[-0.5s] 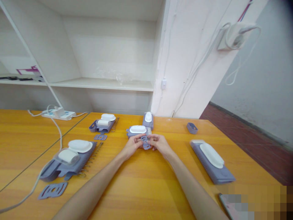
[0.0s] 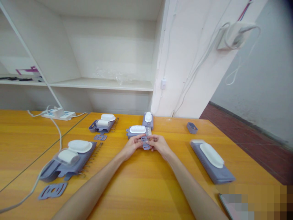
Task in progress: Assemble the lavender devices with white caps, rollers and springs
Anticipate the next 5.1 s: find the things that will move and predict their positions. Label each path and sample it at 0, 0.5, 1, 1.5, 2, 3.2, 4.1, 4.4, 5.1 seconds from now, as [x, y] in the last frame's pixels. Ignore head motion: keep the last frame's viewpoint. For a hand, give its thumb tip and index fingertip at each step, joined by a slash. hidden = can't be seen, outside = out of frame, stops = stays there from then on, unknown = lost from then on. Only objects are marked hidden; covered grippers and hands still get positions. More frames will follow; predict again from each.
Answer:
lavender slotted plate: [145, 143] [146, 144] [146, 143] [146, 143] [144, 140] [142, 142] [144, 140] [145, 140] [183, 115]
metal coil spring: [148, 134] [149, 135] [153, 135] [153, 144] [157, 133] [150, 138] [151, 139] [151, 139] [171, 126]
right hand: [146, 141]/[147, 138] [147, 143]/[148, 143] [147, 142]/[148, 143] [150, 144]/[148, 141] [147, 137]/[147, 134] [153, 137]/[151, 133] [153, 137]/[151, 136] [155, 136]/[153, 134] [171, 123]/[169, 124]

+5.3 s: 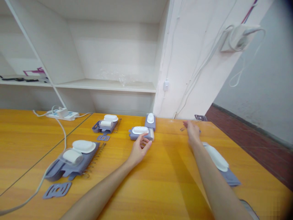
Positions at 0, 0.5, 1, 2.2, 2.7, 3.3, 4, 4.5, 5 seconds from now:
lavender slotted plate: [201, 118] [180, 119] [170, 110] [157, 126] [155, 125] [154, 129] [159, 125] [155, 133] [164, 123]
metal coil spring: [187, 123] [181, 124] [169, 123] [154, 135] [153, 134] [152, 137] [154, 133] [152, 140] [156, 130]
lavender end cap: [199, 131] [174, 142] [153, 151] [149, 145] [149, 144] [149, 144] [149, 144] [148, 145] [147, 140]
left hand: [151, 142]/[149, 135] [151, 142]/[149, 136] [159, 157]/[158, 146] [154, 149]/[151, 138] [154, 149]/[151, 137] [154, 149]/[151, 137] [155, 149]/[150, 138] [155, 150]/[149, 143] [151, 142]/[146, 135]
right hand: [187, 121]/[183, 123] [182, 130]/[182, 131] [162, 122]/[158, 127] [149, 141]/[150, 139] [148, 141]/[150, 139] [149, 143]/[152, 142] [149, 143]/[152, 141] [151, 144]/[151, 142] [151, 136]/[152, 134]

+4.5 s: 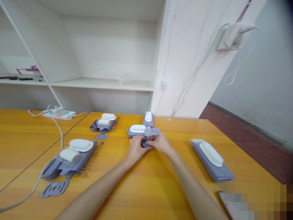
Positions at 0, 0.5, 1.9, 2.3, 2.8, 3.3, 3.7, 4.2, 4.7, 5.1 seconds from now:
lavender slotted plate: [152, 131] [161, 120] [153, 130] [155, 134] [149, 127] [148, 130] hidden hidden hidden hidden
metal coil spring: [150, 137] [153, 128] [142, 131] [143, 133] [138, 130] [138, 131] [138, 136] [138, 134] hidden hidden
lavender end cap: [145, 143] [144, 138] [130, 133] [132, 134] [127, 133] [127, 134] [133, 135] [134, 136] [133, 135] [132, 134]
lavender device with white cap and roller: [138, 130] [138, 130] hidden [152, 134] [163, 130] [161, 132] [152, 135] [150, 134] stops
left hand: [152, 147]/[146, 141] [148, 140]/[143, 133] [125, 128]/[130, 127] [127, 128]/[130, 128] [122, 126]/[125, 128] [123, 126]/[125, 128] [131, 128]/[133, 127] [133, 128]/[135, 128] [131, 128]/[134, 128] [137, 131]/[134, 127]
right hand: [148, 142]/[149, 140] [148, 134]/[149, 131] unknown

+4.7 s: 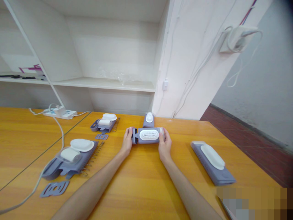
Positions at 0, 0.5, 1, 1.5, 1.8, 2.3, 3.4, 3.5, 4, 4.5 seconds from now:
lavender end cap: [134, 136] [133, 134] [134, 135] [134, 136] [138, 137] [152, 153] hidden hidden hidden hidden
lavender device with white cap and roller: [150, 136] [150, 136] [150, 136] [148, 137] [152, 135] [155, 137] [189, 128] [189, 128] [188, 127] [176, 124]
left hand: [132, 129]/[135, 129] [138, 132]/[135, 128] [138, 132]/[135, 127] [137, 131]/[136, 128] [146, 138]/[142, 131] [158, 159]/[151, 133] [157, 155]/[157, 142] [156, 152]/[156, 142] stops

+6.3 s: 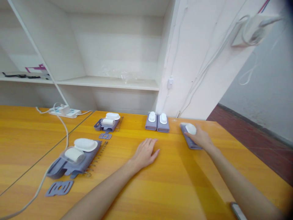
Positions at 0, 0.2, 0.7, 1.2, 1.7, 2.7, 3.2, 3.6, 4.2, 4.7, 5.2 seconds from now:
lavender device with white cap and roller: [163, 122] [163, 122] [163, 122] [161, 122] [156, 122] stops
lavender device with white cap and roller: [152, 121] [152, 121] [152, 121] [149, 121] [145, 121] stops
lavender device with white cap and roller: [191, 135] [181, 129] [174, 123] [171, 123] [167, 122] stops
white oval cap: [113, 116] [113, 116] [113, 116] [113, 116] [113, 116] [115, 116] [117, 114] [145, 134] [157, 145] [165, 138] [175, 142]
white roller in clear holder: [108, 122] [108, 122] [108, 122] [108, 122] [108, 122] [108, 122] [108, 122] [108, 122] [108, 122] [154, 139] hidden
lavender housing with keyhole slot: [111, 126] [111, 126] [111, 126] [111, 126] [111, 126] [111, 126] [111, 126] [111, 126] [111, 126] [113, 121] [113, 120]
left hand: [158, 151]/[158, 142] [158, 151]/[158, 142] [151, 141]/[149, 132] [149, 133]/[147, 123] [142, 130]/[142, 126] [121, 116]/[111, 114] [123, 116]/[114, 114] [148, 138]/[143, 130] [146, 134]/[145, 123] [117, 121]/[110, 119] [119, 120]/[110, 117]
right hand: [187, 132]/[196, 125] [177, 132]/[185, 123] [173, 127]/[178, 119] [169, 128]/[174, 120] [164, 130]/[169, 120] [166, 130]/[172, 122] [169, 129]/[172, 123] [168, 132]/[166, 129] [154, 142]/[153, 133] [152, 147]/[150, 143] [163, 141]/[164, 135]

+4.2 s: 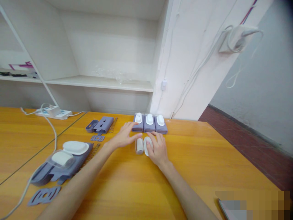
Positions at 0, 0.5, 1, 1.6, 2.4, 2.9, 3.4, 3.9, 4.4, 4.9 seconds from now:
white oval cap: [148, 146] [156, 139] [165, 142] [180, 148] stops
white roller in clear holder: [140, 145] [148, 140] hidden hidden [164, 133] [167, 134] [157, 138] [156, 138] [156, 139] [155, 135]
lavender housing with keyhole slot: [105, 124] [106, 122] [106, 121] [143, 138] [145, 143] [145, 141] [145, 138] stops
left hand: [139, 135]/[138, 124] [111, 122]/[103, 119] [112, 121]/[103, 118] [144, 146]/[146, 128] [147, 153]/[148, 136] [148, 151]/[147, 133] [146, 148]/[147, 132] [145, 146]/[145, 131] [145, 147]/[146, 132] [143, 145]/[143, 131]
right hand: [147, 143]/[146, 133] [145, 148]/[144, 144] [157, 142]/[157, 135] [164, 140]/[165, 135] [167, 130]/[165, 129] [166, 133]/[168, 129] [156, 134]/[156, 131] [157, 134]/[157, 131] [155, 136]/[154, 132] [151, 138]/[155, 127]

